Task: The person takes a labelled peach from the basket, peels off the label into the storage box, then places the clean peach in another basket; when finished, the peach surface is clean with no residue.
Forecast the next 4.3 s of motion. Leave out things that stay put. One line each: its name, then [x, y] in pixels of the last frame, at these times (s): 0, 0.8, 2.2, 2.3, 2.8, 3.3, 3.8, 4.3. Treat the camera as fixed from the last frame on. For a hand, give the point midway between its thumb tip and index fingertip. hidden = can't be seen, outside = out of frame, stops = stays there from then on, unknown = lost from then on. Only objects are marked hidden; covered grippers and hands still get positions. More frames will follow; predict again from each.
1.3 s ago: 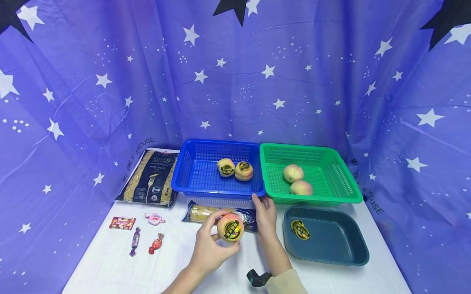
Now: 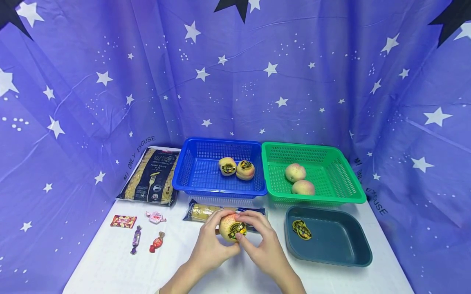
pink and yellow peach: [230, 227] [233, 227] [235, 232] [236, 232] [238, 233] [236, 233] [237, 233] [241, 229]
black and yellow label: [237, 231] [243, 234] [301, 223] [301, 225] stops
right hand: [247, 227] [257, 232] [314, 219] [314, 221] [318, 222] [328, 200] [365, 181] [365, 192]

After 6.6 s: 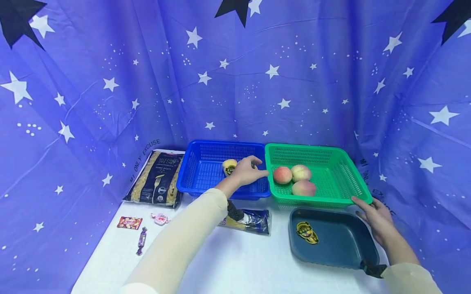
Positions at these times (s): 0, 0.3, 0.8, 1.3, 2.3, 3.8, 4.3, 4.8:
yellow peach: [229, 167] [229, 167] [229, 167] [229, 167] [233, 169] [233, 169] [229, 207] [227, 227]
black and yellow label: [230, 171] [230, 171] [230, 171] [230, 171] [233, 170] [224, 170] [220, 211] [225, 234]
left hand: [276, 167] [261, 164] [246, 161] [239, 158] [241, 164] [244, 164] [242, 204] [242, 229]
right hand: [370, 194] [374, 194] [359, 197] [315, 201] [273, 192] stops

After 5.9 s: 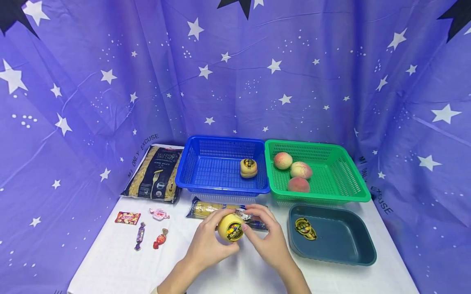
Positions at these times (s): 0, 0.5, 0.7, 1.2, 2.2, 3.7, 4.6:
yellow peach: [231, 227] [230, 226] [232, 226] [233, 226] [231, 227] [233, 228] [243, 233]
black and yellow label: [235, 232] [237, 229] [238, 230] [238, 234] [294, 210] [308, 235] [308, 235]
left hand: [246, 227] [250, 224] [251, 224] [250, 225] [247, 226] [248, 225] [256, 229]
right hand: [253, 219] [246, 225] [248, 227] [253, 231] [309, 208] [324, 205] [370, 190]

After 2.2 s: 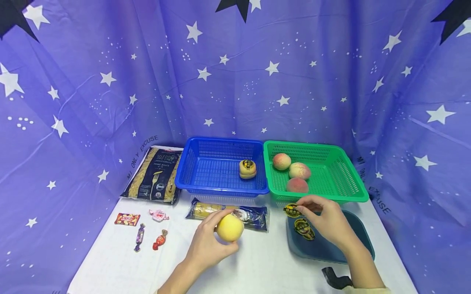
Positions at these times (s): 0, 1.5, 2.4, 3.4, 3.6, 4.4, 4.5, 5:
yellow peach: [230, 227] [231, 228] [241, 232] [282, 188] [285, 177] [289, 177] stops
black and yellow label: [292, 210] [306, 234] stops
left hand: [246, 226] [246, 225] [254, 229] [295, 186] [296, 174] [302, 166] [300, 166] [292, 165]
right hand: [307, 208] [322, 205] [368, 190] [362, 193] [361, 193] [362, 193] [362, 192] [369, 190]

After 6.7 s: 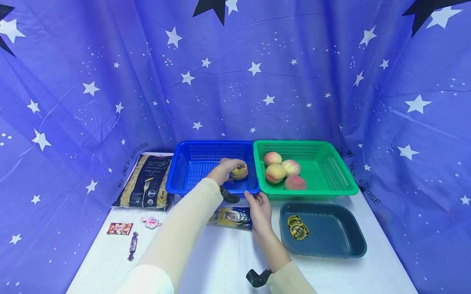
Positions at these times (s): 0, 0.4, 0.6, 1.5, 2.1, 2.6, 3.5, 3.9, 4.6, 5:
yellow peach: [239, 171] [239, 171] [240, 170] [240, 165] [232, 200] [227, 216] [224, 222] stops
black and yellow label: hidden hidden hidden [238, 159] [234, 202] [230, 218] [232, 227] [234, 228] [246, 226] [276, 216]
left hand: [249, 164] [249, 166] [252, 167] [253, 162] [247, 200] [241, 215] [242, 222] stops
right hand: [261, 190] [261, 188] [262, 188] [261, 188] [261, 187] [267, 193] [243, 224] [244, 227] [263, 223] [291, 212]

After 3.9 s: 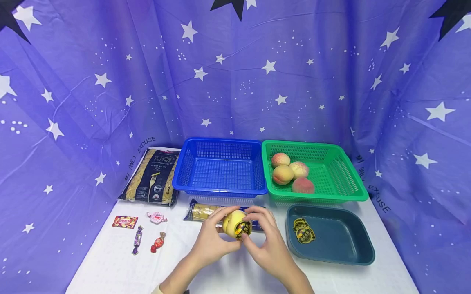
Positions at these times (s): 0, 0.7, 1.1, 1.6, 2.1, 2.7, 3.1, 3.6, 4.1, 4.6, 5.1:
yellow peach: [235, 223] [235, 223] [235, 225] [238, 228] [239, 228] [238, 227] [238, 228] [241, 230] [261, 230] [287, 188] [291, 173]
black and yellow label: [244, 229] [258, 228] [287, 220] [300, 219] [302, 227] [299, 231] stops
left hand: [252, 223] [249, 222] [250, 225] [252, 227] [252, 228] [252, 228] [253, 228] [255, 230] [276, 230] [300, 189] [305, 175]
right hand: [253, 229] [273, 226] [302, 216] [312, 217] [316, 222] [320, 213] [352, 189] [367, 190] [360, 192] stops

